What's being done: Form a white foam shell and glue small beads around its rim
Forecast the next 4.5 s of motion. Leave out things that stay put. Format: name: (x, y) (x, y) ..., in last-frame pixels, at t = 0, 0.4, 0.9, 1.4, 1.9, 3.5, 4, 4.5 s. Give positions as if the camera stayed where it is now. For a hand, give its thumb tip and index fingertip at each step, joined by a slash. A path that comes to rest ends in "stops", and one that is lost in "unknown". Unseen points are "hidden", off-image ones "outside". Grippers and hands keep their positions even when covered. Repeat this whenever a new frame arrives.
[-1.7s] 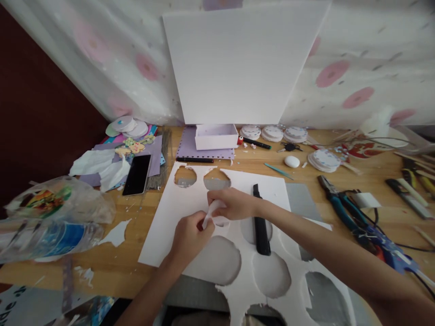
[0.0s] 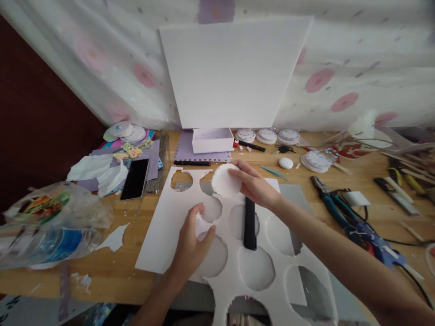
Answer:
white foam disc: (226, 180) (221, 218) (262, 206) (268, 186) (268, 186) (268, 186) (268, 186) (268, 168)
white foam sheet with many round holes: (234, 252) (239, 262) (242, 288) (237, 275) (245, 269) hidden hidden hidden
black utility knife: (249, 219) (249, 219) (249, 219) (245, 208) (375, 239) (305, 229) (308, 216) (320, 229)
left hand: (210, 223)/(203, 206) (206, 228)/(204, 231) (225, 271)/(232, 249) (225, 308)/(219, 278) (219, 280)/(220, 285) unknown
right hand: (230, 169)/(230, 170) (254, 221)/(249, 214) (278, 223)/(280, 204) (245, 229)/(247, 208) (361, 253)/(359, 246) (297, 242)/(297, 235) (306, 228)/(314, 211) (267, 189)/(263, 176)

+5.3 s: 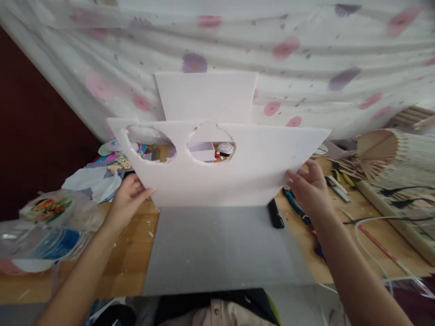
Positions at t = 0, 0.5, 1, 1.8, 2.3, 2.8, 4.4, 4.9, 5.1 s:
white foam disc: hidden hidden (245, 172) (245, 172) (245, 172) (245, 172) (241, 169) (230, 171) (230, 171)
black utility knife: (275, 212) (275, 212) hidden hidden (268, 195) (273, 196) (261, 195) stops
white foam board with two holes: (217, 165) (211, 167) (208, 236) (216, 247) (209, 242) (209, 242) hidden hidden (207, 240)
left hand: (155, 188)/(149, 176) (155, 188)/(150, 176) (116, 267)/(117, 251) (140, 262)/(145, 245) (211, 289)/(222, 257) (241, 296)/(255, 272) unknown
right hand: (288, 173)/(295, 163) (274, 171)/(272, 164) (307, 242)/(299, 231) (281, 224)/(278, 216) (276, 211)/(273, 200) (274, 205)/(276, 198) (238, 178)/(235, 171) (238, 161)/(228, 156) (221, 162)/(213, 161)

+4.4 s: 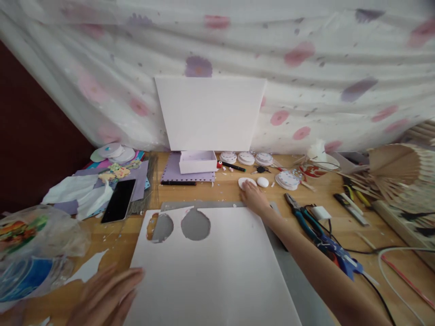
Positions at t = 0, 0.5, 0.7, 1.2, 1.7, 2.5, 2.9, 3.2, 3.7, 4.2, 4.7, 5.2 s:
white foam disc: (247, 183) (234, 185) stops
black marker pen: (178, 183) (178, 183) (178, 183) (186, 181) (225, 251) (246, 256) (254, 259) (270, 210) (251, 217) (254, 219) (253, 213) (251, 210)
right hand: (243, 193)/(239, 185) (243, 174)/(232, 167) (224, 175)/(215, 173) (198, 189)/(197, 189) (255, 259)/(245, 249) unknown

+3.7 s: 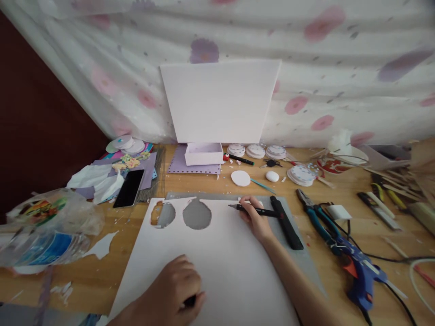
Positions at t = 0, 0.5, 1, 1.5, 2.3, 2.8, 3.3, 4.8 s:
black marker pen: (255, 210) (259, 212) (257, 207) (256, 203) (310, 285) (276, 315) (245, 313) (211, 180)
left hand: (202, 292)/(195, 304) (271, 316)/(258, 307) (263, 291)/(259, 302) (276, 291)/(265, 290) (242, 296)/(242, 297) outside unknown
right hand: (243, 201)/(243, 204) (243, 200)/(243, 202) (239, 193)/(243, 199) (243, 194)/(245, 193) (288, 262)/(286, 281) (257, 297)/(255, 322) (225, 297)/(227, 316) (232, 221)/(226, 217)

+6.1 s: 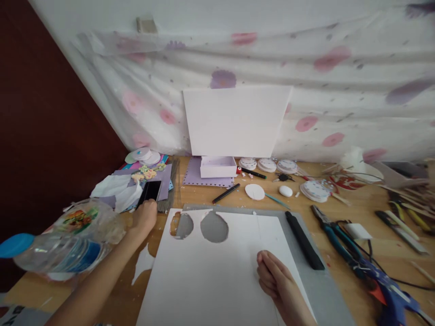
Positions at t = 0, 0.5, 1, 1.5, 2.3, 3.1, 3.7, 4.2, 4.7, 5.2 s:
thin metal wire: (260, 249) (260, 251) (258, 246) (267, 247) (270, 248) (278, 256) (276, 254) (252, 267) (262, 241) (247, 237)
right hand: (265, 252)/(259, 265) (269, 249)/(261, 259) (266, 249)/(264, 260) (268, 247)/(266, 258) (270, 250)/(270, 265) (277, 259)/(275, 272) (277, 258)/(275, 272) (251, 255)/(247, 271) (265, 237)/(259, 238) (247, 237)/(241, 237)

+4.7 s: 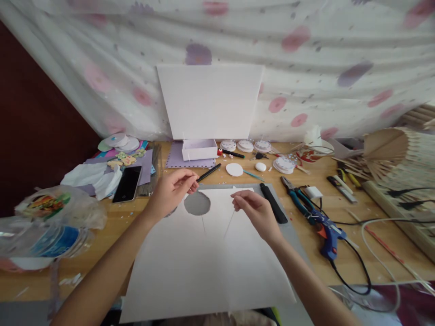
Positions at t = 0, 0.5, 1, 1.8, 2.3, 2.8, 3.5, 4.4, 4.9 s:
thin metal wire: (235, 201) (223, 202) (226, 231) (214, 238) (216, 238) (219, 242) (215, 230) (217, 238) (219, 247)
thin metal wire: (196, 184) (204, 185) (203, 216) (216, 236) (214, 239) (216, 242) (213, 229) (215, 238) (217, 247)
left hand: (198, 177)/(198, 181) (205, 180)/(206, 183) (201, 217)/(209, 218) (213, 234)/(200, 254) (214, 238)/(199, 263) (217, 241)/(216, 250) (214, 225)/(211, 239) (218, 234)/(213, 251) (220, 245)/(212, 257)
right hand: (237, 197)/(233, 200) (223, 201)/(219, 203) (231, 238)/(222, 240) (226, 250)/(217, 232) (220, 239)/(216, 240) (224, 244)/(219, 241) (216, 231)/(215, 232) (217, 238)/(218, 243) (230, 254)/(215, 255)

